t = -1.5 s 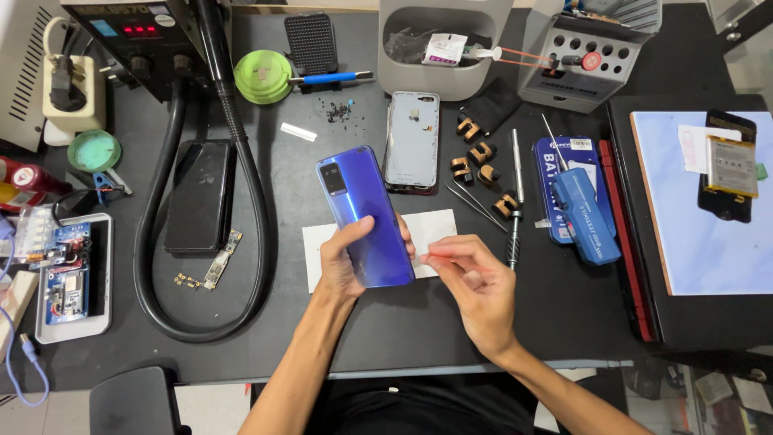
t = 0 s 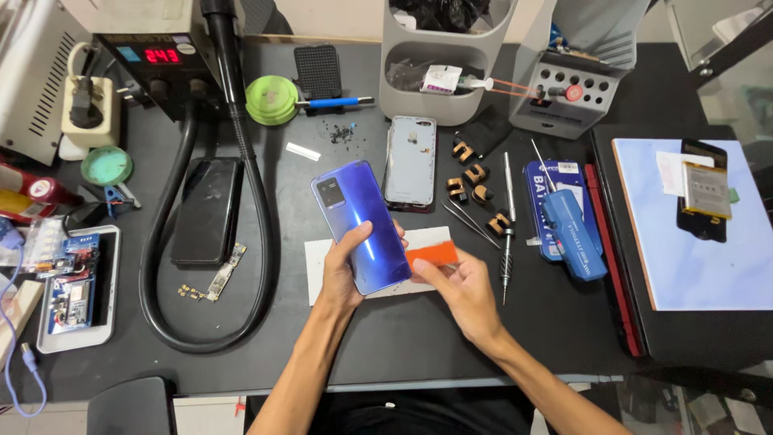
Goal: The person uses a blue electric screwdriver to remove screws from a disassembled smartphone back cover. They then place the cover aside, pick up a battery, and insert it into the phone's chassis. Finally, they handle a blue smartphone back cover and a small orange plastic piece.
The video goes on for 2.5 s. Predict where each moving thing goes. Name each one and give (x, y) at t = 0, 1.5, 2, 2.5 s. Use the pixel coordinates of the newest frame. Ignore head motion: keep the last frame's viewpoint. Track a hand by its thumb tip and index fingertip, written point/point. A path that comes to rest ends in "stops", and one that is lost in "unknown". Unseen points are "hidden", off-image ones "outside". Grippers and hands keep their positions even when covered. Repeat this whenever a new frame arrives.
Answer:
blue smartphone: (361, 227) (358, 225) (350, 221) (346, 187)
small orange plastic pry card: (432, 255) (369, 299) (400, 278) (414, 182)
left hand: (368, 224)/(390, 221) (351, 215)/(379, 216) (337, 213)/(375, 209) (310, 194)/(287, 164)
right hand: (421, 264)/(411, 249) (366, 306)/(363, 307) (395, 273)/(396, 277) (394, 183)/(414, 178)

